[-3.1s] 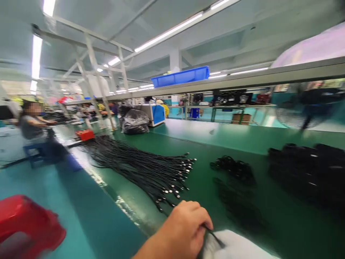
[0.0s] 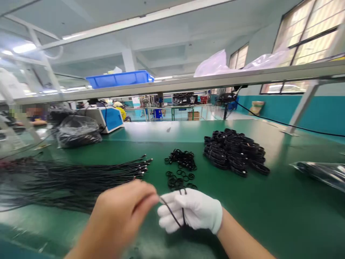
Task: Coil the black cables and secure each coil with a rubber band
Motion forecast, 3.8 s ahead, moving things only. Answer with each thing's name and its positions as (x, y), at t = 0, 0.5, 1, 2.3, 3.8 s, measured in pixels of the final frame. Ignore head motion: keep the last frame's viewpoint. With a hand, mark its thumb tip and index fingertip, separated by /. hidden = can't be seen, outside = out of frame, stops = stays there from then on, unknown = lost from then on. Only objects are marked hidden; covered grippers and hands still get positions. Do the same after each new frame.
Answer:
black USB cable: (177, 216) (184, 201) (178, 211) (173, 220) (167, 235)
left hand: (156, 201)/(157, 204) (157, 204)/(159, 214) (162, 228)/(160, 238) (153, 212)/(160, 219) (159, 223)/(157, 224)
right hand: (177, 198)/(167, 200) (186, 190)/(169, 181) (173, 204)/(162, 202) unknown

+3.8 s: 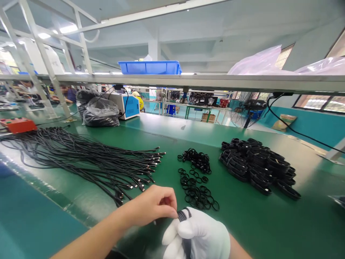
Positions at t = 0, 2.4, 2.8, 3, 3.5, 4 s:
black USB cable: (185, 229) (182, 225) (181, 218) (183, 212) (184, 211) (179, 215)
left hand: (177, 215)/(175, 215) (172, 215)/(185, 221) (173, 210)/(185, 216) (174, 207)/(182, 205) (176, 208)/(180, 208) (170, 207)/(181, 209)
right hand: (182, 229)/(166, 238) (190, 221)/(176, 197) (168, 252)/(161, 210) (171, 239)/(163, 221) (173, 236)/(170, 233) (171, 246)/(174, 236)

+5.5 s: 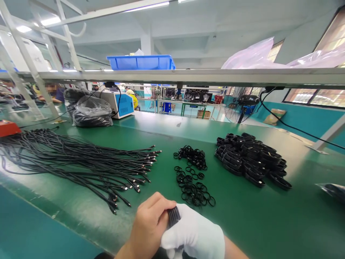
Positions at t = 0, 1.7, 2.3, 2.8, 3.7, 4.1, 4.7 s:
black USB cable: (174, 217) (191, 186) (209, 189) (202, 191) (189, 203) (188, 203) (185, 205)
black rubber band: hidden hidden (180, 181) (179, 193) (177, 209) (177, 202) (184, 220)
left hand: (163, 207)/(176, 208) (170, 210)/(180, 213) (170, 182)/(182, 181) (175, 195)/(178, 196) (171, 212)/(173, 214) (168, 221)/(178, 205) (179, 223)/(182, 214)
right hand: (162, 245)/(164, 240) (180, 189)/(182, 188) (201, 175)/(200, 177) (192, 184)/(193, 182) (185, 207)/(185, 201) (176, 218)/(175, 185) (180, 223)/(180, 182)

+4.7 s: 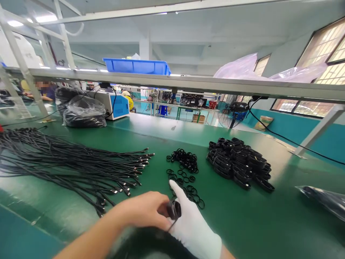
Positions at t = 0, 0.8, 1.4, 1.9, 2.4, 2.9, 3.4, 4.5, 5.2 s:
black USB cable: (175, 209) (187, 206) (180, 210) (169, 205) (169, 202) (169, 205) (165, 214) (170, 212) (167, 210)
black rubber band: (172, 224) (175, 214) hidden hidden hidden hidden hidden hidden hidden
left hand: (168, 227)/(171, 218) (168, 214)/(170, 219) (168, 201)/(173, 189) (171, 188)/(172, 187) (171, 204)/(165, 206) (168, 203)/(166, 209) (158, 204)/(166, 204) (162, 201)/(163, 207) (162, 200)/(167, 194)
right hand: (168, 227)/(171, 186) (184, 239)/(176, 205) (180, 233)/(159, 204) (173, 192)/(160, 200) (162, 218)/(161, 198) (165, 222)/(163, 203) (163, 237)/(155, 209) (173, 216)/(158, 208) (164, 220)/(158, 204)

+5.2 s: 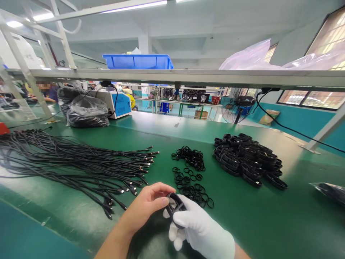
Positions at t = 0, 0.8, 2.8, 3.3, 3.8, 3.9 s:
black USB cable: hidden hidden hidden (82, 181) (96, 167) (95, 160)
left hand: (171, 200)/(175, 193) (168, 197)/(173, 192) (164, 201)/(166, 197) (93, 174)/(91, 168) (99, 168)/(102, 167) (96, 163)/(104, 161)
right hand: (174, 221)/(166, 203) (176, 203)/(166, 203) unknown

